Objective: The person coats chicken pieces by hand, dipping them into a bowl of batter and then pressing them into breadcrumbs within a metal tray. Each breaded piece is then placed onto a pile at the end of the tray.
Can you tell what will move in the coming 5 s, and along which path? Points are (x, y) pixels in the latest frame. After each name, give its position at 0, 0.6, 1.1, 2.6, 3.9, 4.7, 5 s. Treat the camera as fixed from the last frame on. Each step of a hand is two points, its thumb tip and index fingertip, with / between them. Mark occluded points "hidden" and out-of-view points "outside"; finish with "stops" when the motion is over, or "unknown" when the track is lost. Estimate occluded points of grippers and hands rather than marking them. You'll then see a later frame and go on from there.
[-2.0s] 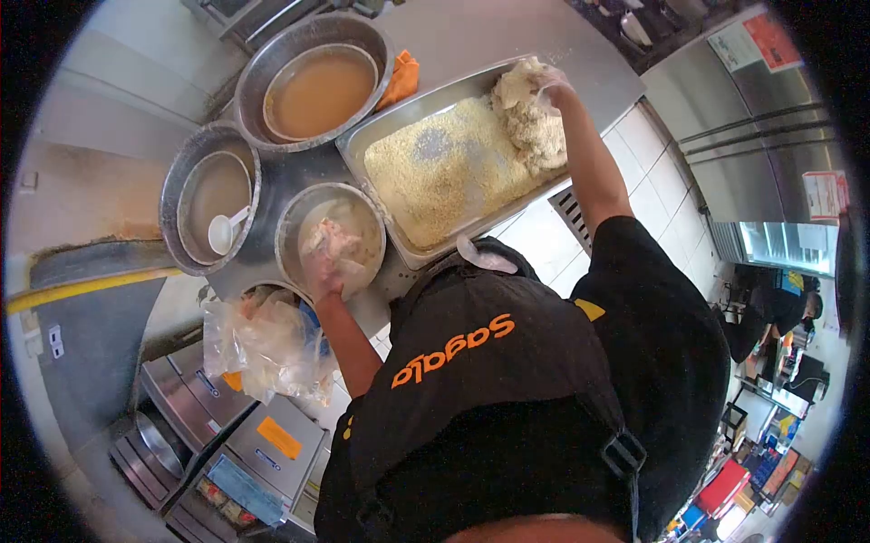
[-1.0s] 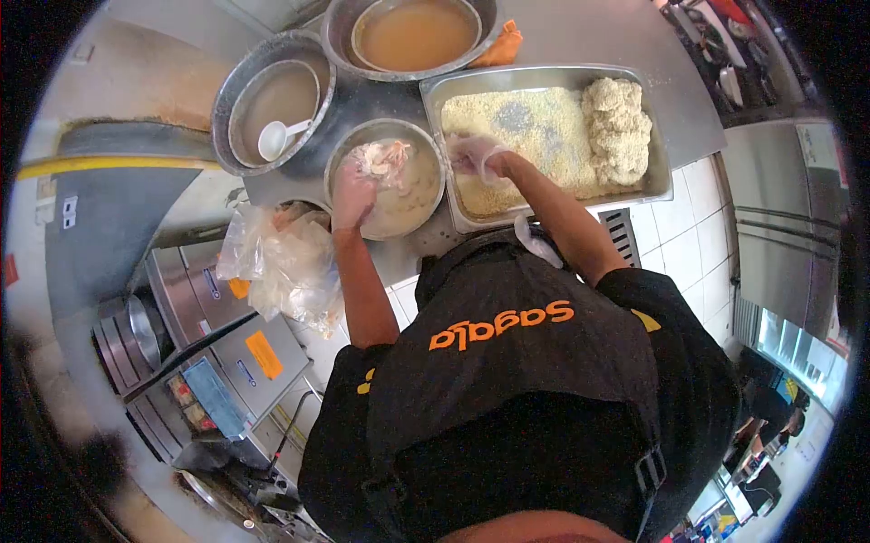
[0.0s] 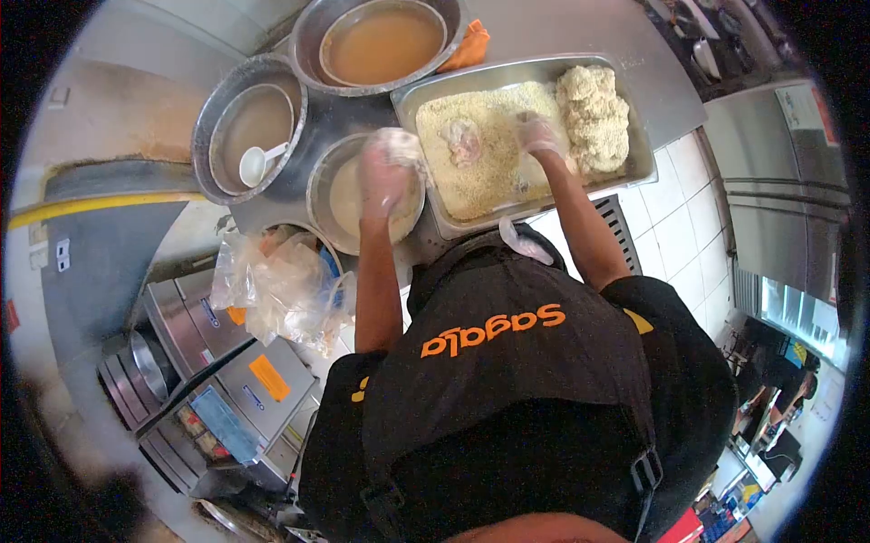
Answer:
handful of raw battered chicken: (400, 148) (396, 188) (400, 177) (361, 184) (373, 175) (376, 187) (377, 186)
chicken piece: (462, 140) (462, 140) (462, 140) (460, 141) (460, 149) (480, 138) (506, 121)
left hand: (410, 153)/(407, 138) (411, 192)/(406, 192) (409, 188)/(410, 172) (364, 174)/(366, 172) (378, 187)/(372, 176) (363, 180)/(375, 169) (356, 186)/(369, 176)
right hand: (518, 126)/(517, 126) (462, 181)/(457, 181) (453, 144)/(450, 143) (451, 146)/(445, 127) (452, 168)/(444, 164) (469, 144)/(464, 142) (497, 129)/(507, 122)

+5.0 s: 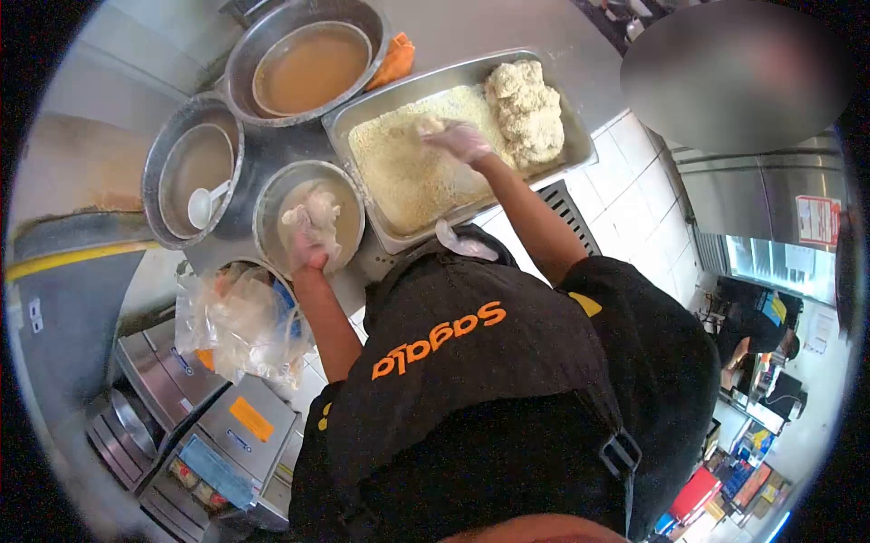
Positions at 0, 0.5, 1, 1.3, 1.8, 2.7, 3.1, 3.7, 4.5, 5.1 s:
handful of raw battered chicken: (317, 212) (302, 224) (297, 217) (294, 201) (383, 127) (333, 199) (338, 198) (315, 191) (320, 204) (315, 205)
chicken piece: (431, 128) (533, 103) hidden hidden hidden hidden hidden hidden hidden hidden
left hand: (297, 214)/(309, 203) (293, 218)/(299, 210) (302, 223)/(298, 215) (293, 211)/(287, 195) (386, 132)/(381, 122) (344, 212)/(339, 202) (337, 201)/(337, 190) (307, 203)/(309, 197) (319, 217)/(316, 205) (315, 210)/(316, 201)
right hand: (424, 137)/(435, 129) (541, 93)/(545, 92) (370, 166)/(364, 170) (406, 157)/(399, 156) (452, 141)/(450, 147) (402, 196)/(394, 199) (377, 167)/(373, 168) (357, 137)/(364, 127) (407, 204)/(416, 200) (371, 184)/(367, 173)

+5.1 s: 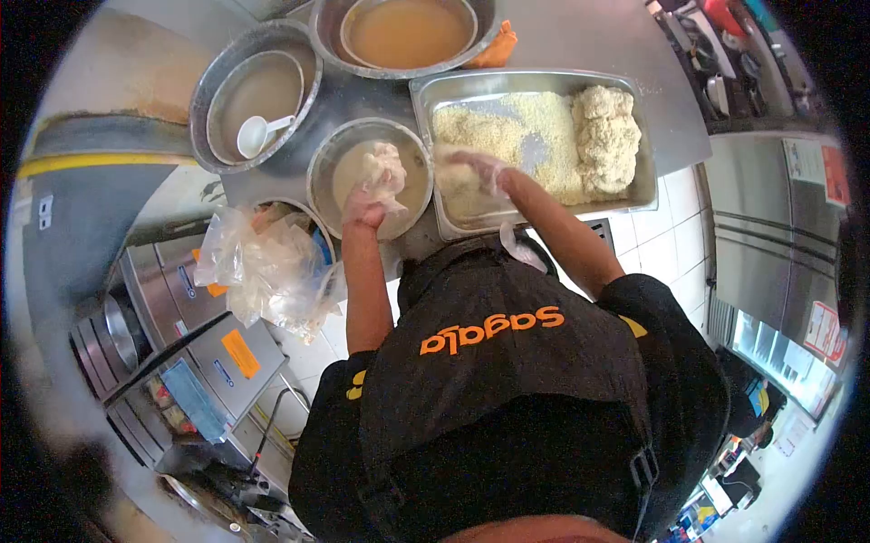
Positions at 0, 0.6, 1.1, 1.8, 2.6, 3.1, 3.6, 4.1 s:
handful of raw battered chicken: (382, 167) (371, 179) (382, 177) (370, 195) (393, 172) (376, 173) (381, 187) (364, 185)
chicken piece: (487, 136) (468, 131) (481, 118) (516, 132) (497, 136) (503, 119) (517, 139) (625, 160)
left hand: (382, 173)/(383, 164) (373, 185)/(365, 175) (384, 176)/(383, 159) (377, 191)/(367, 182) (392, 185)/(384, 168) (367, 191)/(353, 176) (379, 199)/(379, 182) (362, 193)/(359, 177)
right hand: (449, 165)/(445, 151) (451, 141)/(462, 129) (463, 136)/(475, 118) (501, 142)/(508, 131) (472, 151)/(476, 141) (490, 115)/(493, 116) (498, 150)/(507, 143) (624, 147)/(626, 146)

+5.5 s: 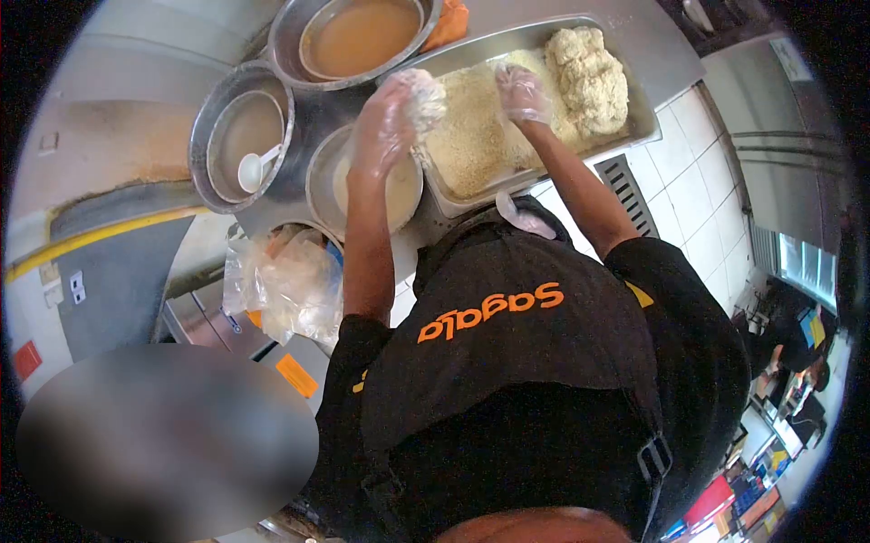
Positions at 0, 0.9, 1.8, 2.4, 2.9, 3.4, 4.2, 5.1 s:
handful of raw battered chicken: (421, 98) (371, 168) (394, 159) (377, 163) (366, 173) (361, 169) (362, 177) (358, 177)
left hand: (407, 115)/(417, 88) (383, 175)/(367, 172) (398, 169)/(394, 154) (372, 175)/(367, 160) (364, 172)/(363, 161) (358, 179)/(354, 168) (342, 174)/(354, 163) (352, 184)/(355, 175)
right hand: (500, 78)/(507, 80) (497, 136)/(497, 130) (453, 113)/(447, 106) (416, 118)/(416, 118) (511, 134)/(508, 126) (438, 161)/(430, 159) (433, 104)/(440, 94) (442, 105)/(454, 103)

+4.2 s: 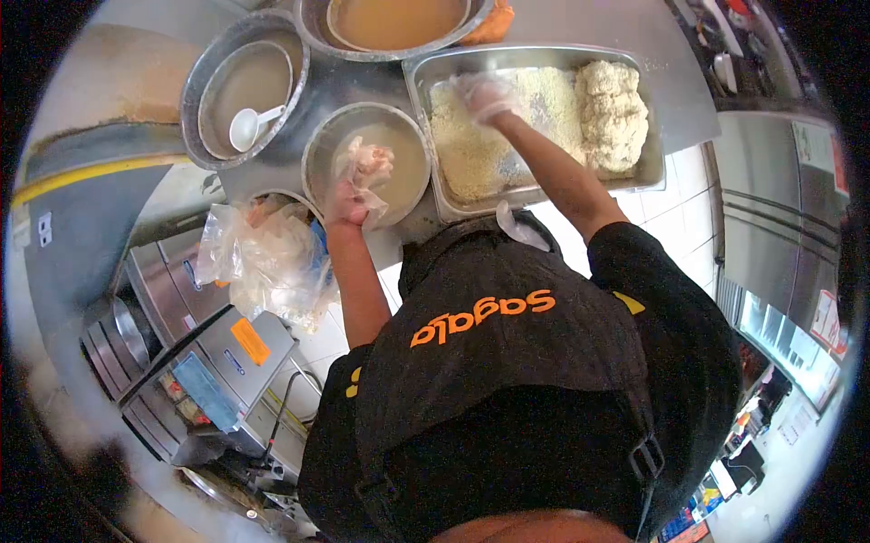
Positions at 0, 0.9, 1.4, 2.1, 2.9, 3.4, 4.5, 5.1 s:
handful of raw battered chicken: (368, 163) (362, 161) (370, 166) (365, 161) (361, 164) (363, 164) (356, 180) (359, 171)
chicken piece: (481, 103) (485, 110) (494, 106) (496, 116) (493, 100) (486, 116) (502, 121) (502, 121)
left hand: (348, 156)/(362, 146) (355, 167)/(359, 157) (359, 178)/(354, 164) (363, 181)/(359, 168) (342, 158)/(353, 148) (357, 174)/(359, 160) (349, 171)/(355, 164) (354, 178)/(352, 167)
right hand: (455, 100)/(463, 92) (465, 104)/(475, 105) (491, 121)/(498, 107) (449, 166)/(440, 156) (479, 105)/(485, 98) (474, 129)/(481, 120) (490, 171)/(492, 160) (445, 156)/(446, 134)

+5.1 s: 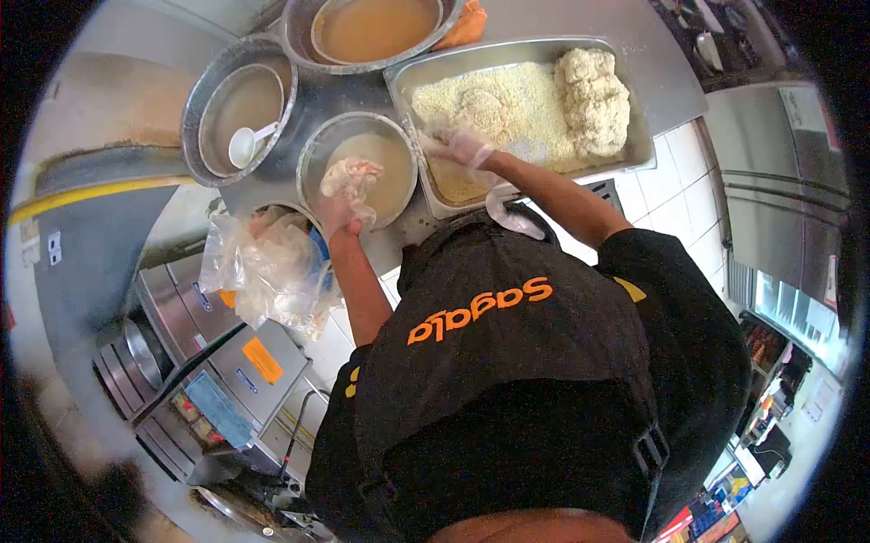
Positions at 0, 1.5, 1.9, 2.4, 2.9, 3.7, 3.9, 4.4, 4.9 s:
handful of raw battered chicken: (351, 178) (346, 169) (348, 176) (349, 177) (354, 174) (349, 178) (347, 180) (349, 184) (397, 169)
chicken piece: (481, 110) (472, 105) (475, 140) (484, 118) (484, 118) (498, 112) (537, 88) (619, 81) hidden
left hand: (346, 184)/(344, 174) (340, 170)/(339, 161) (346, 181)/(340, 169) (347, 184)/(340, 169) (352, 179)/(344, 167) (348, 185)/(344, 171) (345, 182)/(345, 174) (350, 186)/(346, 177) (398, 175)/(394, 164)
right hand: (430, 154)/(430, 135) (454, 115)/(464, 105) (472, 146)/(475, 134) (502, 168)/(495, 148) (457, 153)/(450, 148) (495, 123)/(500, 111) (535, 102)/(545, 91) (621, 74)/(627, 68) (443, 124)/(441, 112)

